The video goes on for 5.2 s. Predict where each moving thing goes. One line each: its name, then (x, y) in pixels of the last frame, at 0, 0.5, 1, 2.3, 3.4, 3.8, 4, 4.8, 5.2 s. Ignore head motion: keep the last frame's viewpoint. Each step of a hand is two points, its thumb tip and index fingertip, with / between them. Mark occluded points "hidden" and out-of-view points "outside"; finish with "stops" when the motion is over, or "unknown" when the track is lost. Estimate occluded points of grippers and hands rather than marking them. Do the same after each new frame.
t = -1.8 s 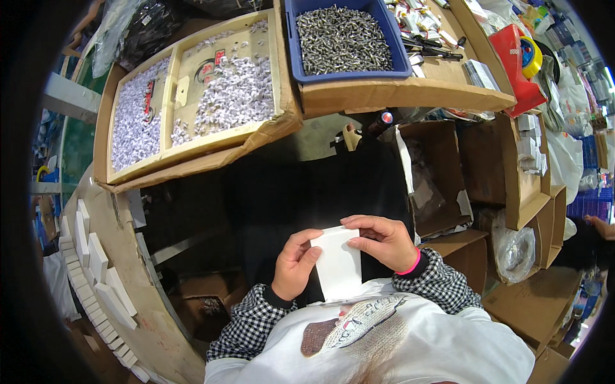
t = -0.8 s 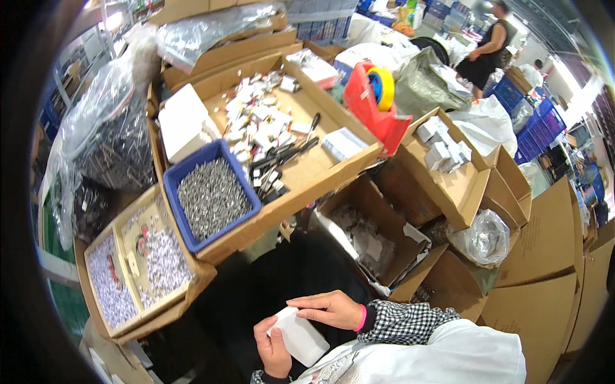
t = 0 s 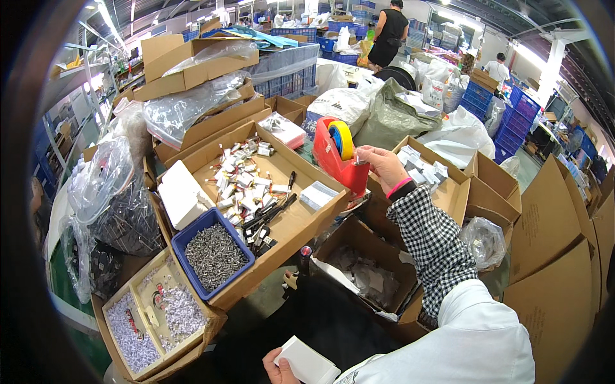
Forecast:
small white cardboard box: (308, 363) (308, 363) (311, 365) (296, 367) (295, 361) (322, 357) (307, 358) (311, 356) (312, 355)
small grey folded leaflet: (316, 197) (316, 197) (316, 197) (316, 197) (316, 197) (316, 197) (316, 197) (324, 189) (287, 169)
left hand: (283, 359)/(282, 349) (283, 359)/(282, 349) (295, 364)/(282, 350) (296, 367)/(276, 357) (278, 359)/(255, 345) (338, 377)/(307, 340) (301, 371)/(306, 337) unknown
right hand: (361, 147)/(355, 149) (370, 158)/(366, 166) (366, 172)/(361, 175) (294, 354)/(287, 340) (305, 362)/(301, 355) (320, 348)/(319, 344) (321, 218)/(314, 214) (327, 181)/(324, 171) (291, 169)/(279, 159)

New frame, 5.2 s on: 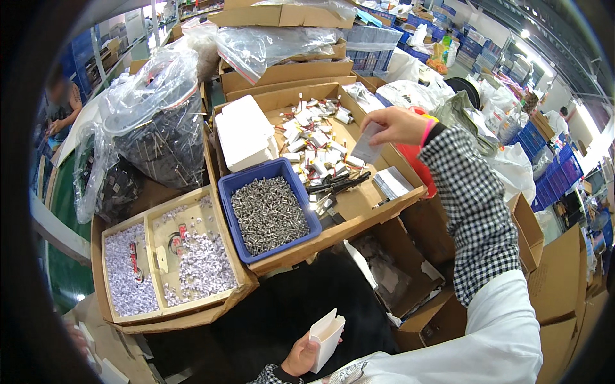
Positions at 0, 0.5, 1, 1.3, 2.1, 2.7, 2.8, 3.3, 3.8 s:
small white cardboard box: (327, 342) (315, 344) (316, 351) (308, 356) (324, 359) (330, 357) (328, 349) (345, 347) (347, 346)
small grey folded leaflet: (368, 144) (343, 151) (320, 272) (304, 337) hidden hidden hidden hidden hidden
small silver battery with wires: hidden hidden (311, 262) (291, 341) hidden hidden hidden hidden hidden
left hand: (312, 341)/(333, 321) (296, 343)/(324, 323) (278, 348)/(327, 324) (280, 354)/(318, 327) (324, 353)/(337, 335) (333, 355)/(342, 336) (312, 342)/(336, 325) (330, 351)/(355, 327) (346, 363)/(349, 340)
right hand: (373, 145)/(362, 131) (343, 152)/(342, 133) (331, 270)/(320, 254) (316, 336)/(304, 329) (321, 351)/(310, 347) (343, 340)/(323, 338) (344, 335)/(330, 334) (344, 206)/(348, 204) (354, 193)/(353, 183)

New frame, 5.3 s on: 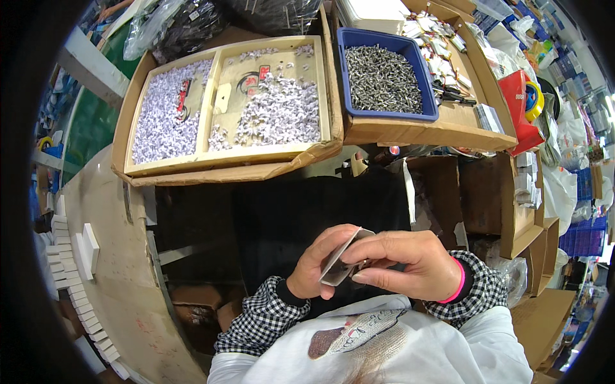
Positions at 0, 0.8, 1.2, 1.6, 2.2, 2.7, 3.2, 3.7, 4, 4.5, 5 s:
small white cardboard box: (344, 260) (345, 252) (351, 251) (355, 247) (337, 241) (323, 236) (311, 234) (300, 235) (315, 238) (340, 246) (337, 240)
left hand: (326, 299)/(355, 231) (339, 301)/(356, 223) (349, 301)/(355, 222) (330, 270)/(362, 227) unknown
right hand: (365, 277)/(355, 258) (373, 257)/(366, 244) (362, 256)/(360, 247) (345, 142)/(347, 134) (264, 99)/(258, 96) (258, 81)/(256, 76) (203, 76)/(203, 73) (253, 184)/(240, 178) (324, 230)/(309, 216) (375, 80)/(374, 72) (401, 74)/(398, 70)

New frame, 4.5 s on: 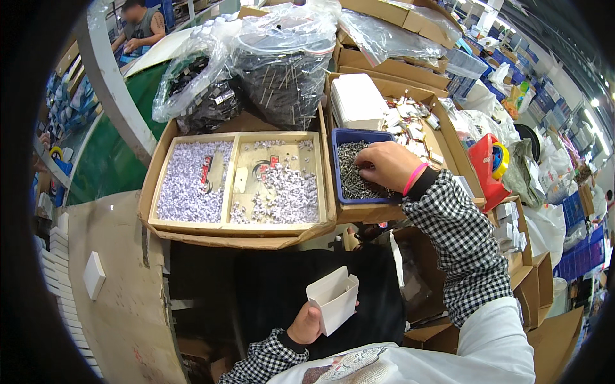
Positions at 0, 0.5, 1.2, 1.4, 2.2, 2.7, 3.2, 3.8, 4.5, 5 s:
small white cardboard box: (334, 302) (332, 297) (344, 305) (345, 306) (347, 321) (347, 325) (347, 325) (353, 327) stops
left hand: (311, 310)/(343, 279) (307, 302)/(342, 275) (317, 305)/(356, 286) (321, 300)/(343, 290) (333, 326)/(333, 317) (337, 324)/(341, 312) (360, 333)/(335, 293) (363, 345)/(341, 298) (371, 339)/(341, 293) (363, 336)/(351, 302)
right hand: (361, 169)/(360, 162) (380, 165)/(379, 161) (365, 286)/(361, 279) (368, 298)/(368, 281) (364, 308)/(362, 299) (364, 318)/(357, 310) (358, 321)/(353, 309) (366, 318)/(356, 306) (360, 315)/(353, 305) (359, 320)/(352, 307)

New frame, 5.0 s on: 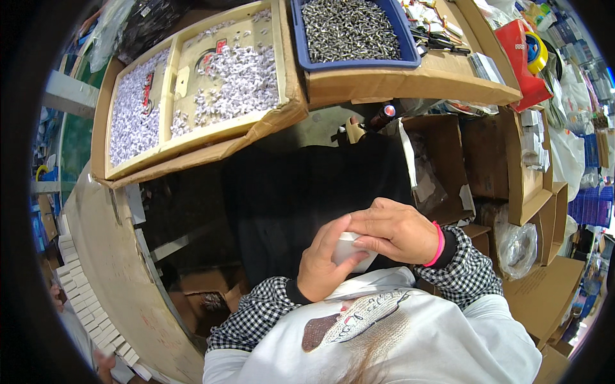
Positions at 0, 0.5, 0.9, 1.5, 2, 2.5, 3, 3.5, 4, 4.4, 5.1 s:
small white cardboard box: (353, 251) (346, 252) (350, 254) (344, 254) (345, 252) (338, 247) (336, 247) stops
left hand: (366, 260)/(348, 217) (342, 260)/(337, 233) (346, 263)/(342, 236) (339, 263)/(334, 241) (337, 249)/(334, 234) (329, 235)/(329, 223) (326, 236)/(325, 222) (327, 242)/(321, 221) (324, 232)/(318, 216) (333, 243)/(327, 220) (331, 246)/(326, 224)
right hand: (359, 243)/(348, 226) (363, 246)/(356, 226) (373, 238)/(363, 229) (364, 253)/(355, 233) (363, 240)/(357, 227) (543, 88)/(534, 86) (551, 83)/(542, 82) (539, 104)/(531, 101) (476, 132)/(469, 128) (353, 227)/(349, 205) (336, 231)/(338, 212)

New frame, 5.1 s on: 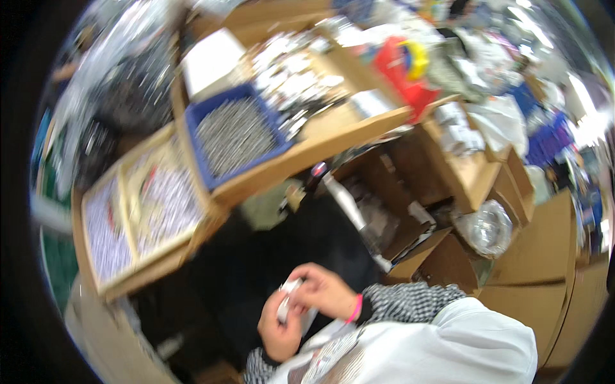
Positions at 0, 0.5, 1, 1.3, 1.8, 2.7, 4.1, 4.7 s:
small white cardboard box: (296, 305) (294, 301) (290, 301) (289, 300) (285, 299) (115, 352) hidden hidden
flat white box blank: (211, 60) (211, 60) (211, 60) (211, 60) (211, 60) (211, 60) (222, 41) (234, 299)
left hand: (296, 308)/(283, 292) (284, 298)/(280, 291) (285, 296)/(276, 285) (284, 296)/(274, 285) (289, 296)/(276, 285) (136, 349)/(120, 346) (155, 312)/(151, 303) (245, 357)/(239, 243)
right hand: (293, 295)/(289, 280) (286, 308)/(281, 291) (291, 306)/(287, 288) (291, 305)/(286, 288) (304, 295)/(300, 291) (287, 292)/(282, 291) (252, 38)/(256, 48) (278, 280)/(274, 264)

